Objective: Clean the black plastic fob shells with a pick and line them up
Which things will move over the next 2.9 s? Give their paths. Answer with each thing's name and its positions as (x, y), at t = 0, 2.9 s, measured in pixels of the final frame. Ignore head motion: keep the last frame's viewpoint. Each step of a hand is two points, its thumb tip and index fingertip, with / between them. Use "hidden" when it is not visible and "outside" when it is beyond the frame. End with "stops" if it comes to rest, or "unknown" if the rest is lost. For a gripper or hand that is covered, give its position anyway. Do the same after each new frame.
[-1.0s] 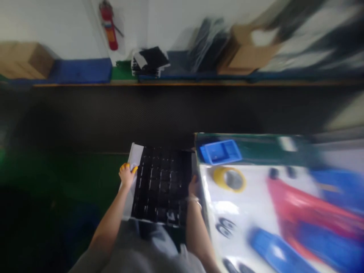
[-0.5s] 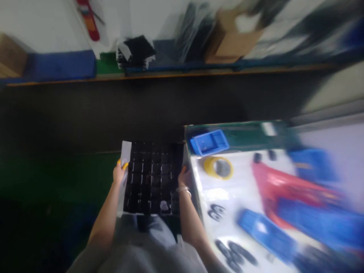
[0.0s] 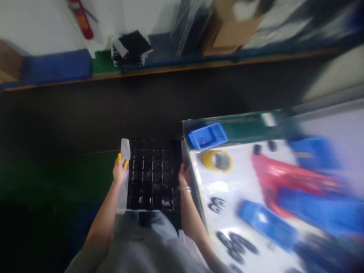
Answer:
black compartment tray: (154, 175) (132, 181)
left hand: (127, 161)/(119, 154) (105, 186)/(117, 181)

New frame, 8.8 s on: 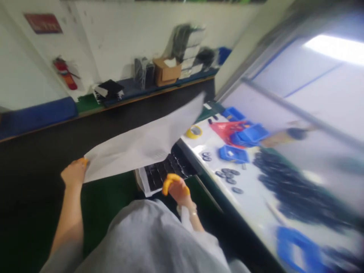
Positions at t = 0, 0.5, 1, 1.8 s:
white liner sheet: (145, 144) (198, 128) (181, 153) (201, 174)
left hand: (88, 161)/(83, 164) (122, 168)/(123, 169) (127, 160)/(128, 159) (139, 156)/(137, 150)
right hand: (178, 182)/(161, 171) (144, 189)/(147, 169) (171, 179)/(171, 180) (159, 200)/(157, 196)

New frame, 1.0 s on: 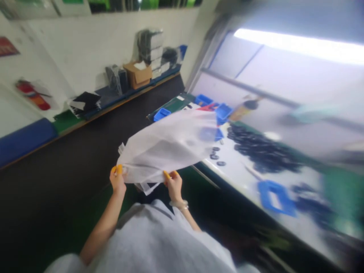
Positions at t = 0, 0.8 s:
white liner sheet: (168, 146) (190, 160)
left hand: (120, 166)/(121, 165) (131, 160)/(128, 154)
right hand: (165, 171)/(166, 173) (160, 195)/(157, 193)

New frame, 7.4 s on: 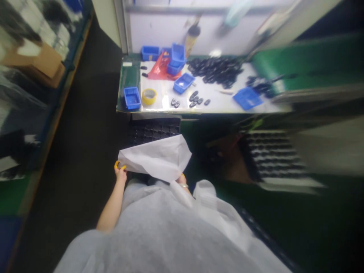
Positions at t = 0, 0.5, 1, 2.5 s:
white liner sheet: (156, 158) (155, 158) (158, 157) (150, 149)
bundle of white sheets: (213, 209) (215, 207) (219, 209) (216, 200)
left hand: (126, 167)/(118, 161) (126, 166)/(119, 161) (135, 167)/(129, 160) (153, 142)/(153, 134)
right hand: (177, 167)/(177, 167) (177, 168)/(178, 168) (178, 168)/(181, 166) (169, 132)/(167, 126)

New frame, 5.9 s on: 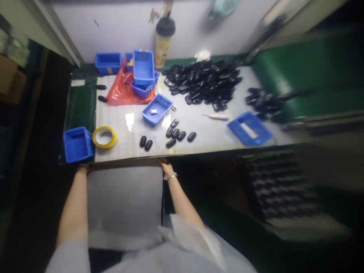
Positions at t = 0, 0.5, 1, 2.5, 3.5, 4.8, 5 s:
white liner sheet: (125, 205) (125, 210) (114, 212) outside hidden hidden hidden
bundle of white sheets: (196, 241) (189, 239) (196, 247) outside outside outside outside
small blue plastic bin: (78, 144) (78, 144) (78, 144) (78, 144) (91, 227) (147, 230) (147, 228)
right hand: (158, 158)/(157, 156) (154, 153)/(155, 150) (160, 164)/(165, 161) (153, 226)/(145, 217) (142, 231)/(148, 214) (155, 224)/(156, 210) (147, 229)/(154, 211)

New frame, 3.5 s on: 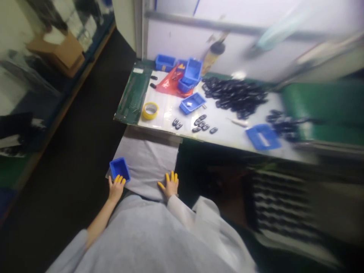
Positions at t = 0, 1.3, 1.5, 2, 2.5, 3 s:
bundle of white sheets: (213, 226) (214, 234) (214, 233) (220, 230) (217, 225) (213, 222)
small blue plastic bin: (119, 170) (161, 185) stops
yellow tape roll: (150, 111) (150, 111) (150, 111) (150, 111) (125, 151) (123, 174)
left hand: (122, 183)/(126, 180) (156, 199)/(159, 199) (154, 195)/(159, 187) (151, 117)/(153, 112) (125, 156)/(129, 152) (122, 184)/(125, 178)
right hand: (159, 182)/(166, 174) (173, 178)/(173, 173) (165, 180)/(171, 174) (168, 179)/(173, 175) (174, 178)/(176, 175) (169, 178)/(172, 174)

